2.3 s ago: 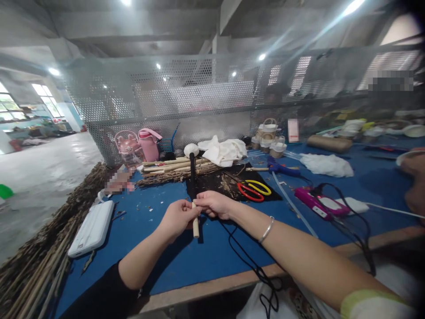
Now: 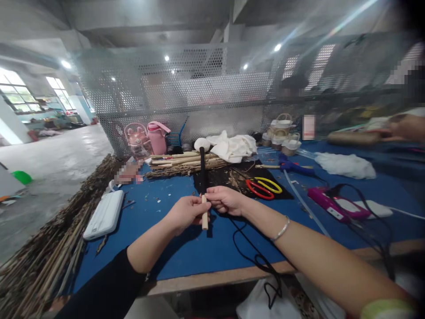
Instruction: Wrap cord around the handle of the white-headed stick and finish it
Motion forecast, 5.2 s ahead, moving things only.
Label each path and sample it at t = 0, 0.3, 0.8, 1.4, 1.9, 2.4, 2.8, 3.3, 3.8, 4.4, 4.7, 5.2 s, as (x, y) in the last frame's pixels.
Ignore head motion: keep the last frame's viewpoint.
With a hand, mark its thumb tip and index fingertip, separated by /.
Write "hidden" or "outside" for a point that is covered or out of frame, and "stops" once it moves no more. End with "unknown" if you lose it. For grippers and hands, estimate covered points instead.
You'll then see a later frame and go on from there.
left hand: (216, 203)/(209, 210) (214, 204)/(213, 210) (214, 205)/(207, 212) (213, 201)/(212, 209) (215, 204)/(214, 209) (215, 206)/(212, 209) (214, 207)/(211, 208) (214, 204)/(211, 206) (212, 203)/(213, 206) (216, 206)/(209, 211) (214, 203)/(213, 207) (204, 193)/(205, 204)

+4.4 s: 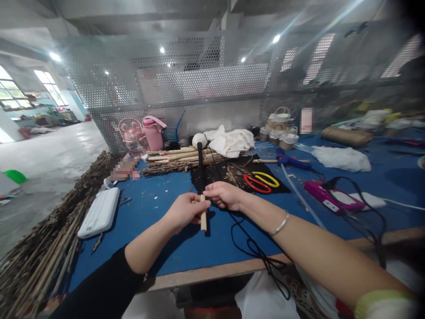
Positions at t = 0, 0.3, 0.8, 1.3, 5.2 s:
white-headed wooden stick: (202, 181) (201, 180) (198, 180) (195, 184) (185, 176)
black cord: (248, 241) (248, 240) (247, 239) (233, 223) hidden
left hand: (213, 201)/(206, 206) (211, 198)/(210, 202) (200, 189)/(202, 200) (200, 193)/(200, 203) (191, 189)/(189, 195)
right hand: (201, 194)/(213, 193) (203, 194)/(210, 193) (199, 193)/(201, 194) (193, 154)/(199, 155) unknown

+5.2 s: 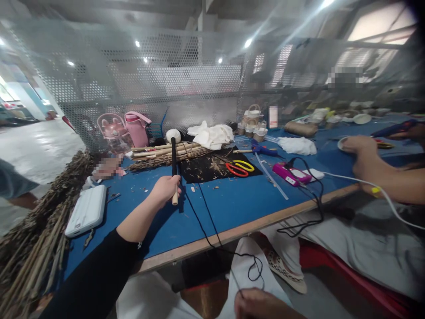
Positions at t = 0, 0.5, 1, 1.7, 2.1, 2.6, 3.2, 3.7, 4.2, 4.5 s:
white-headed wooden stick: (175, 167) (174, 166) (174, 166) (179, 168) (186, 165) (190, 166) stops
black cord: hidden (239, 225) (239, 225) (213, 220) (216, 223) stops
left hand: (181, 177)/(180, 183) (182, 178)/(180, 184) (180, 175)/(181, 182) (186, 174)/(187, 184) (194, 178)/(189, 182) (194, 178)/(196, 183) (195, 178)/(199, 181) (200, 181)/(195, 186) stops

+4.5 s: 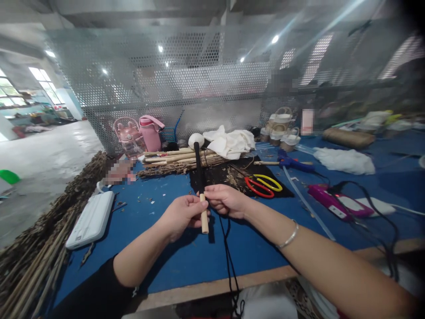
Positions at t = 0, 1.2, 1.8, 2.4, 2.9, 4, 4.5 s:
white-headed wooden stick: (201, 183) (202, 183) (198, 187) (196, 186) (194, 185) (186, 178) (185, 179)
black cord: (227, 248) (230, 250) (226, 245) (219, 239) (240, 228) (270, 221) (260, 230)
left hand: (211, 202)/(207, 207) (212, 202)/(204, 209) (204, 192)/(208, 209) unknown
right hand: (202, 194)/(206, 196) (201, 196)/(209, 198) (199, 198)/(204, 201) (209, 179)/(209, 179) (203, 143)/(204, 145) (292, 77)/(280, 87) unknown

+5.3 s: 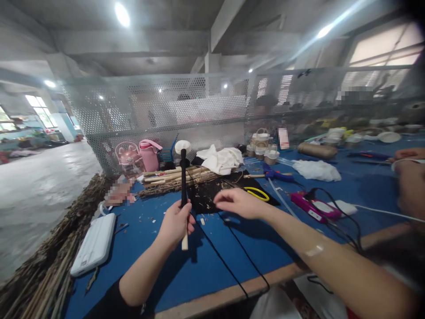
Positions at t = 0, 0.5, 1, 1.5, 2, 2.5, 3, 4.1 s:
white-headed wooden stick: (184, 194) (183, 194) (191, 197) (191, 204) (191, 201) (194, 201) stops
black cord: (242, 248) (224, 228) (245, 253) (246, 253) (225, 261) (226, 261) (228, 258) (229, 257)
left hand: (191, 203)/(192, 202) (192, 201)/(191, 201) (201, 207)/(204, 207) (199, 208)/(201, 212) (198, 207)/(199, 212) (191, 205)/(197, 212) (208, 217)/(198, 210) (208, 219)/(202, 211)
right hand: (216, 205)/(213, 205) (186, 158)/(185, 158) (204, 227)/(190, 213) (200, 211)/(196, 199) (194, 221)/(192, 214) (194, 215)/(199, 216) (198, 211)/(205, 210) (198, 214)/(206, 214)

